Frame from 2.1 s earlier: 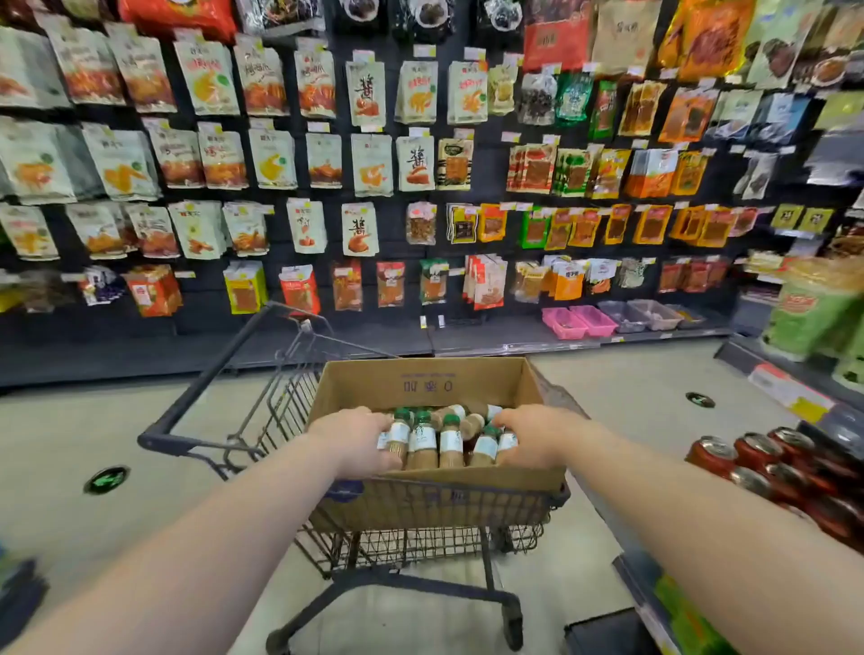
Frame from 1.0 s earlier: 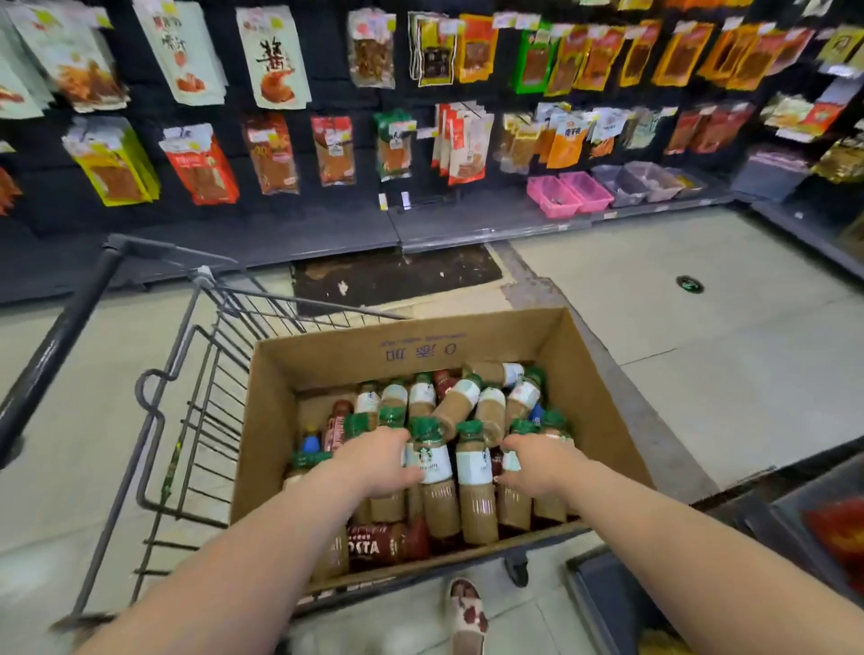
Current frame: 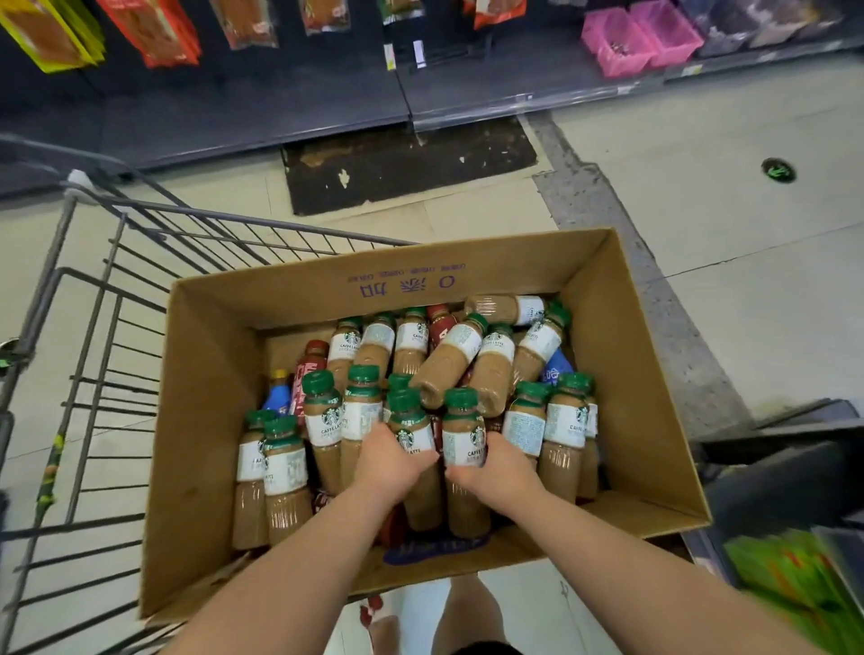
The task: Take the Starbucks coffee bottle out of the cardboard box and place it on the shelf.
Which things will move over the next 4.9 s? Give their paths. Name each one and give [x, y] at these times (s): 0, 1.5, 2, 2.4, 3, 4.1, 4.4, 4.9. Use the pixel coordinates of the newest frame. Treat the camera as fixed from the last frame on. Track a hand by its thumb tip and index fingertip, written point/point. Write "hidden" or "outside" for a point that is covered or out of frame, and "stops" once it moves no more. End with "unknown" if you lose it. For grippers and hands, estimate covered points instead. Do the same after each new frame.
Starbucks coffee bottle with green cap: [416, 456] outside hidden hidden hidden hidden hidden hidden
Starbucks coffee bottle with green cap: [464, 461] outside hidden hidden hidden hidden hidden hidden
left hand: [436, 454]/[412, 433] outside unknown
right hand: [443, 469]/[466, 446] outside unknown

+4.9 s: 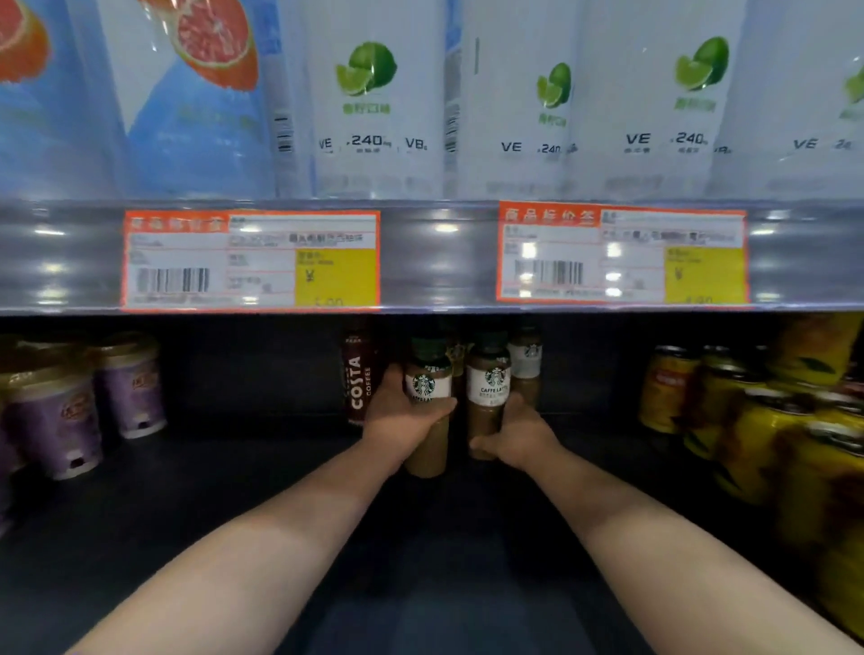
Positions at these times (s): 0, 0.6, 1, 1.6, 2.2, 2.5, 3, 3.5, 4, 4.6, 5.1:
Starbucks coffee bottle with green cap: [428, 405] [446, 388] stops
left hand: [453, 402]/[420, 374] [460, 417]/[435, 392] [461, 417]/[432, 394] [430, 460]/[394, 400] [123, 638]/[38, 570] outside unknown
right hand: [471, 440]/[501, 403] [471, 439]/[502, 401] [471, 439]/[501, 401] [447, 456]/[445, 404] [150, 599]/[164, 519] outside unknown

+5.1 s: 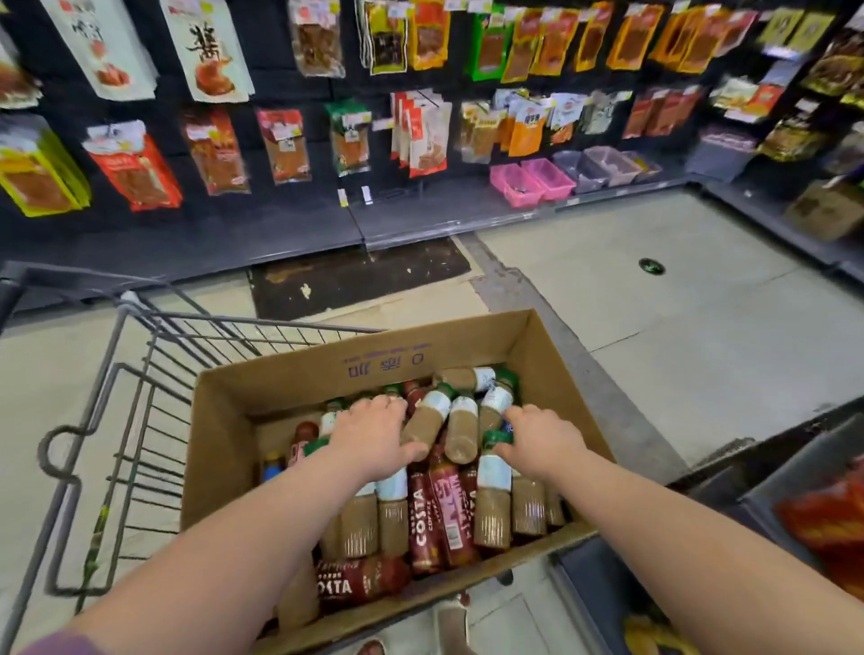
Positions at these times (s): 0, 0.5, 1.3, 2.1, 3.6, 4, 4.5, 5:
Starbucks coffee bottle with green cap: [427, 419] [429, 419] [406, 415] [412, 388] hidden hidden hidden hidden
Starbucks coffee bottle with green cap: [462, 427] [463, 426] [459, 438] [492, 386] hidden hidden hidden hidden
left hand: [427, 440]/[403, 396] [450, 408]/[421, 392] [419, 398]/[394, 393] [427, 376]/[405, 363] unknown
right hand: [492, 439]/[506, 415] [470, 403]/[478, 390] [436, 418]/[471, 389] [471, 390]/[489, 359] unknown

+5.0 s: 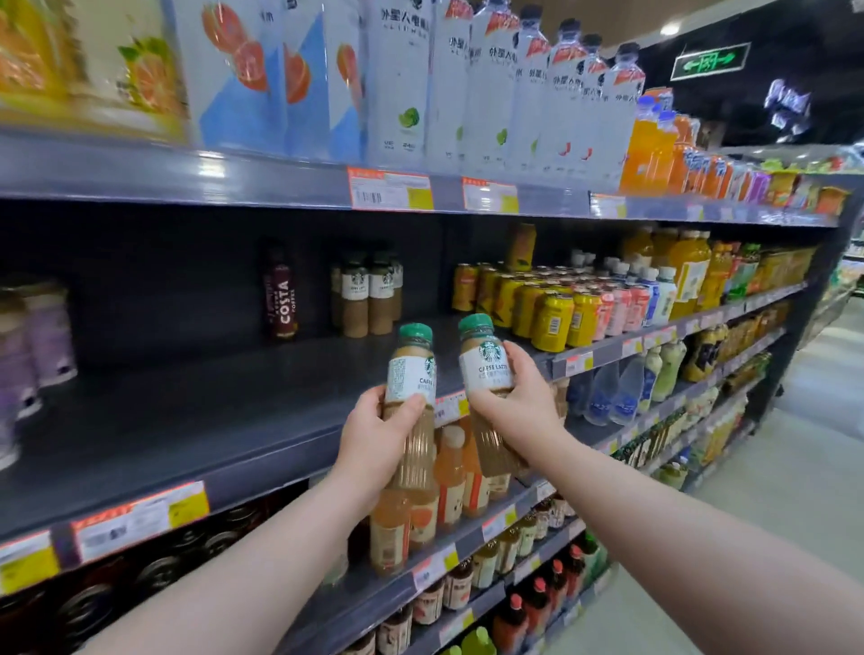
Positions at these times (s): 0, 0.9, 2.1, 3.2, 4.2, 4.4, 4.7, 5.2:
Starbucks coffee bottle with green cap: [410, 405] [399, 317] [433, 302] [428, 291] [440, 290] [440, 290] hidden hidden
Starbucks coffee bottle with green cap: [490, 394] [422, 300] [401, 291] [401, 291] [401, 291] [401, 291] hidden hidden
left hand: [417, 391]/[401, 382] [389, 305]/[369, 301] [436, 311]/[421, 291] [419, 357]/[393, 341] [372, 362]/[335, 350] [332, 385]/[287, 373] [167, 534]/[59, 532] unknown
right hand: [469, 389]/[498, 337] [413, 305]/[423, 272] [422, 308]/[423, 289] [415, 302]/[425, 282] [373, 359]/[355, 337] [332, 374]/[311, 349] [173, 506]/[132, 462] unknown

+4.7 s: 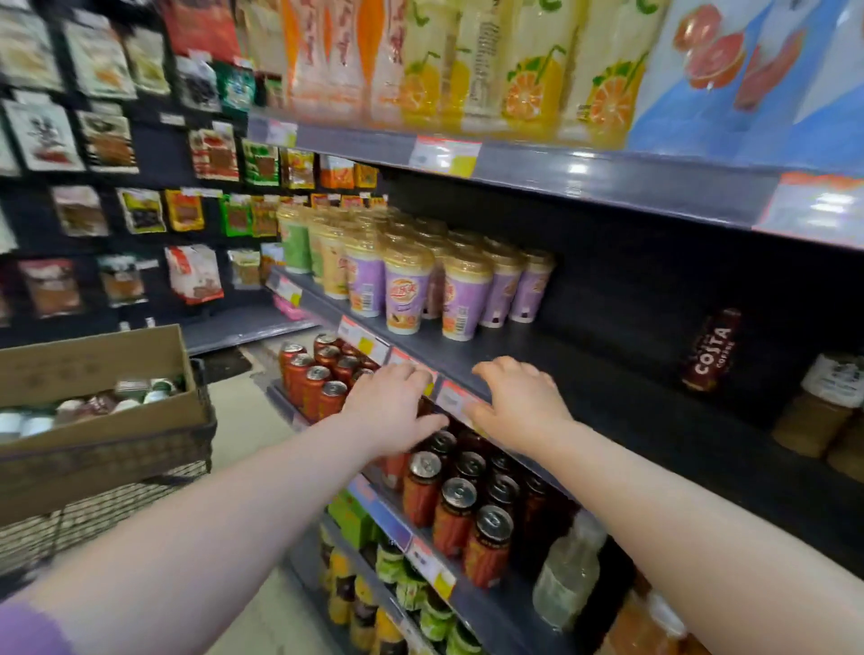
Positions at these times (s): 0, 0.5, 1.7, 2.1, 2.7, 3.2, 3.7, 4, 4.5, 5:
Starbucks coffee bottle with green cap: hidden hidden [118, 415] [118, 415] [118, 415] [125, 425] [126, 433] [118, 427] [73, 373] [101, 341]
Starbucks coffee bottle with green cap: hidden hidden [141, 402] [141, 402] [146, 405] [157, 421] [158, 417] [151, 408] [120, 359] [133, 344]
left hand: [448, 414]/[428, 371] [98, 438]/[81, 405] [17, 395]/outside [9, 387]/[2, 379] [90, 401]/[89, 399] [141, 406]/[127, 408] [143, 418]/[122, 417] [132, 411]/[114, 410] [85, 359]/[75, 353] [112, 331]/[112, 320]
right hand: [458, 400]/[470, 365] [118, 425]/[146, 387] [96, 378]/[105, 368] [105, 376]/[125, 367] [136, 398]/[162, 393] [143, 411]/[178, 403] [147, 407]/[176, 403] [135, 400]/[165, 391] [105, 352]/[128, 344] [119, 333]/[159, 323]

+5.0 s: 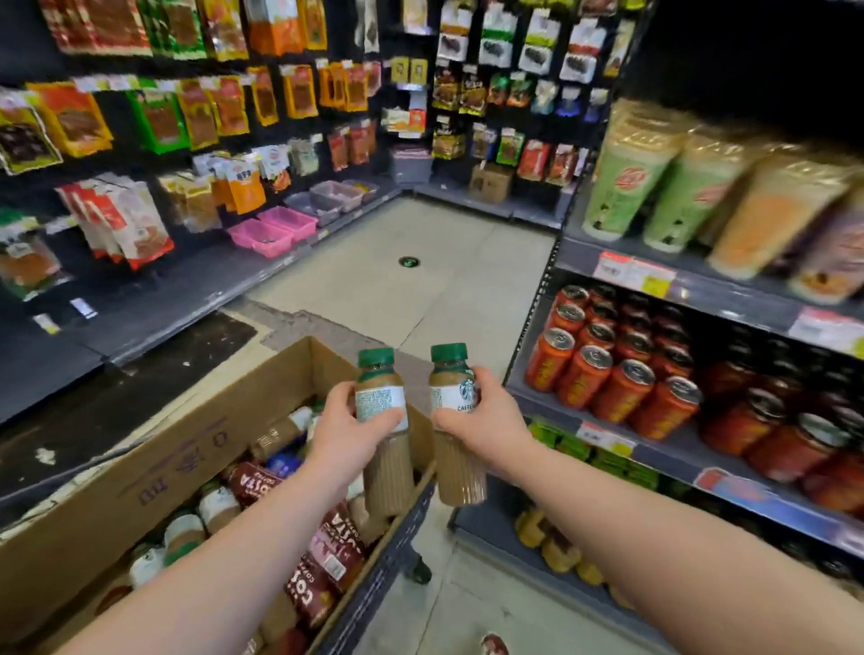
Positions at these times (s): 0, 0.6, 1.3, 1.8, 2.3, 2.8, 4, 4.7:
Starbucks coffee bottle with green cap: [383, 432] [735, 525] outside outside outside outside outside outside
Starbucks coffee bottle with green cap: [456, 424] [855, 574] outside hidden outside outside hidden outside
left hand: [399, 411]/[368, 389] [784, 520]/[736, 461] outside outside outside outside outside outside
right hand: [430, 415]/[453, 372] [838, 539]/outside outside unknown

